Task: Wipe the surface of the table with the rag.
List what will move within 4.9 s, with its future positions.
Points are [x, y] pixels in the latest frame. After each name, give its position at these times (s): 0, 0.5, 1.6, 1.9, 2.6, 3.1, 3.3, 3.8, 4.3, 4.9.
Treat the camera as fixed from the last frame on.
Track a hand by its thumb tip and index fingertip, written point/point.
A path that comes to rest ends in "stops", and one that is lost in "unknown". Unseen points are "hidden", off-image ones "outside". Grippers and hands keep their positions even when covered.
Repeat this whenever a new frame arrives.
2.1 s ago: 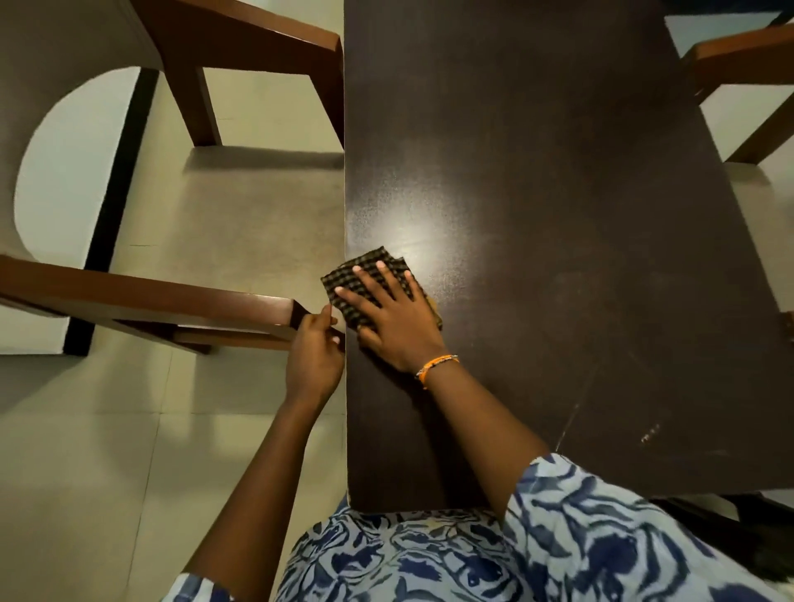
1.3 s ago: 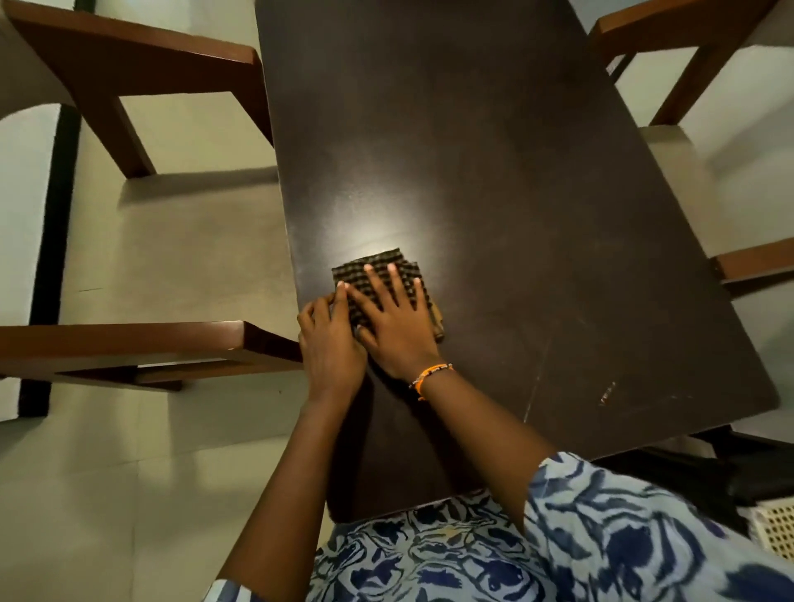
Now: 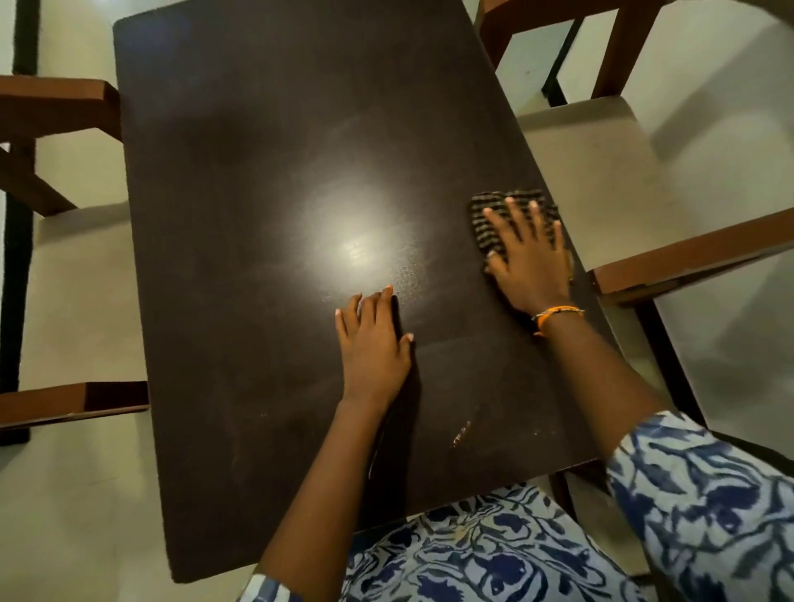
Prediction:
dark checkered rag: [519, 233] [387, 229] [553, 308] [527, 201] [514, 304] [378, 328] [494, 293] [309, 365] [359, 351] [181, 401]
left hand: [409, 327]/[383, 278] [435, 342]/[393, 284] [452, 347]/[425, 281] [447, 361]/[426, 287] [420, 378]/[388, 306] [339, 422]/[294, 347] [347, 420]/[304, 348] [236, 439]/[211, 388] [167, 471]/[139, 430] [155, 493]/[147, 452]
right hand: [493, 255]/[492, 209] [368, 265]/[347, 226] [523, 334]/[521, 283] [501, 223]/[501, 179] [482, 325]/[487, 275] [369, 371]/[342, 327] [476, 322]/[469, 272] [278, 405]/[269, 353] [342, 379]/[335, 330] [171, 441]/[146, 400]

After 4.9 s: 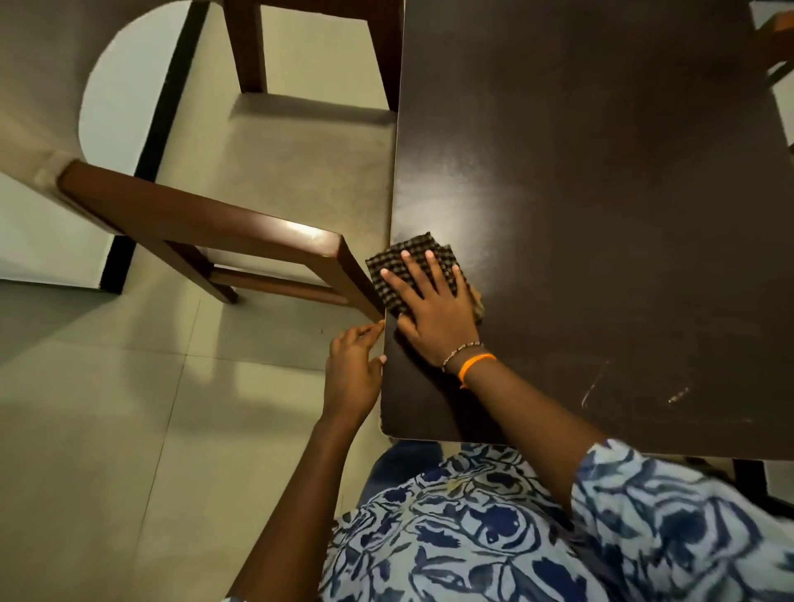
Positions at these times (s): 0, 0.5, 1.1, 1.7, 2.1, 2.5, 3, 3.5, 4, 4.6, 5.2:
dark checkered rag: [422, 281] [418, 232] [568, 322] [420, 365] [602, 355] [423, 377] [583, 385] [419, 400] [657, 419] [579, 377] outside
left hand: [379, 352]/[379, 315] [383, 357]/[380, 326] [383, 375]/[390, 346] [384, 413]/[387, 382] [376, 429]/[378, 383] [382, 429]/[387, 391] [382, 425]/[365, 410] [382, 421]/[366, 396] [531, 442]/[515, 375] [543, 378]/[559, 338] [570, 338]/[585, 310]
right hand: [401, 313]/[389, 270] [399, 264]/[383, 220] [540, 350]/[540, 298] [397, 405]/[381, 359] [571, 374]/[580, 323] [391, 413]/[388, 362] [554, 410]/[555, 358] [391, 438]/[382, 389] [626, 448]/[630, 396] [530, 398]/[538, 351] [767, 370]/outside

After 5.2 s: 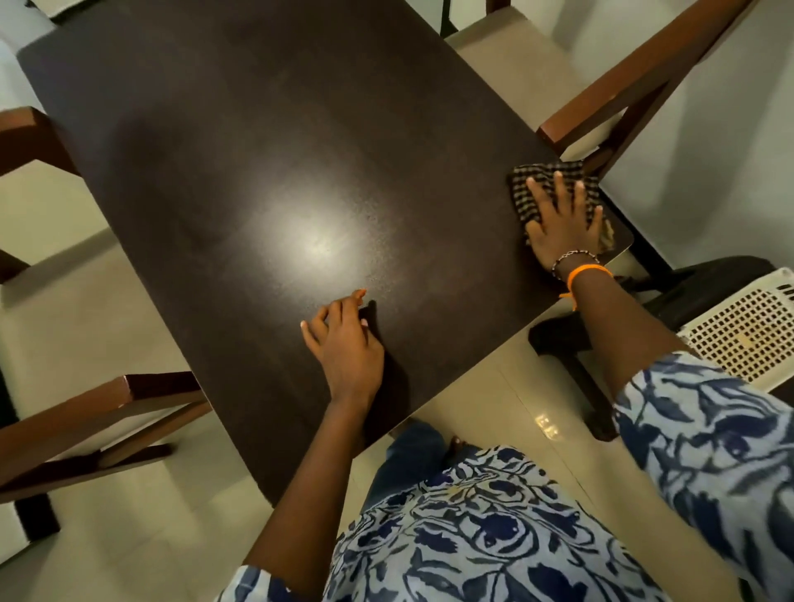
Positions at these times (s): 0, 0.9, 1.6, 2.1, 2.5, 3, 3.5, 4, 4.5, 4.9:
dark checkered rag: [558, 206] [515, 153] [512, 151] [555, 221] [396, 357] [581, 231] [401, 359] [357, 432] [396, 380] [274, 474]
left hand: [358, 322]/[356, 289] [429, 254]/[415, 218] [461, 279]/[447, 238] [438, 368]/[414, 331] [400, 420]/[363, 389] [427, 392]/[403, 348] [317, 491]/[287, 456] [302, 534]/[266, 508] [313, 562]/[279, 518] [312, 578]/[280, 551]
right hand: [532, 222]/[535, 181] [503, 189]/[484, 148] [506, 191]/[482, 152] [533, 255]/[524, 206] [403, 404]/[364, 375] [559, 265]/[554, 215] [386, 416]/[365, 355] [395, 447]/[333, 461] [432, 411]/[382, 400] [276, 502]/[238, 500]

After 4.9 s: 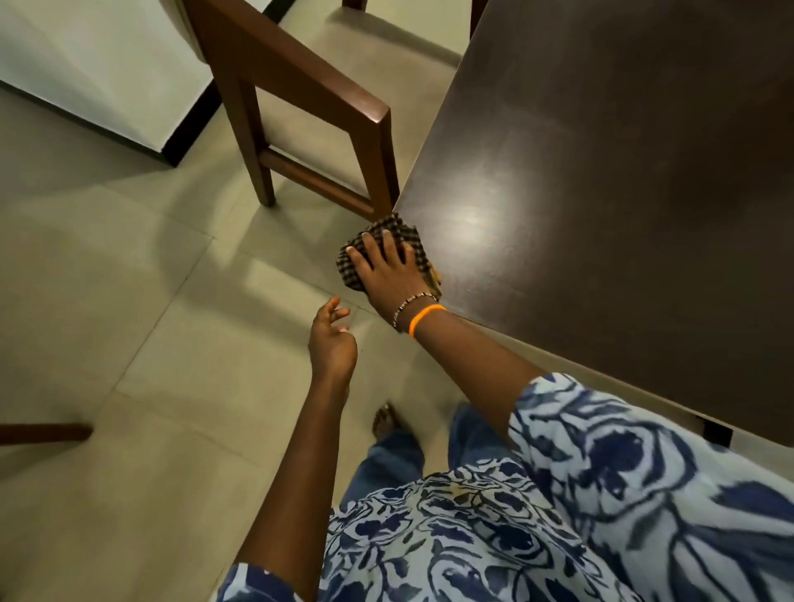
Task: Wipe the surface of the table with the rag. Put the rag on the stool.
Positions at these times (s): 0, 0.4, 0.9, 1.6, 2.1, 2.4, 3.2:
dark checkered rag: [388, 258] [418, 274] [591, 343] [767, 419] outside outside outside
left hand: [336, 333]/[336, 299] [366, 330]/[367, 284] [500, 333]/[533, 299] [720, 375]/[743, 342] outside outside outside
right hand: [371, 272]/[354, 244] [408, 296]/[390, 260] [578, 366]/[571, 326] [753, 455]/[751, 394] outside [789, 508]/outside outside

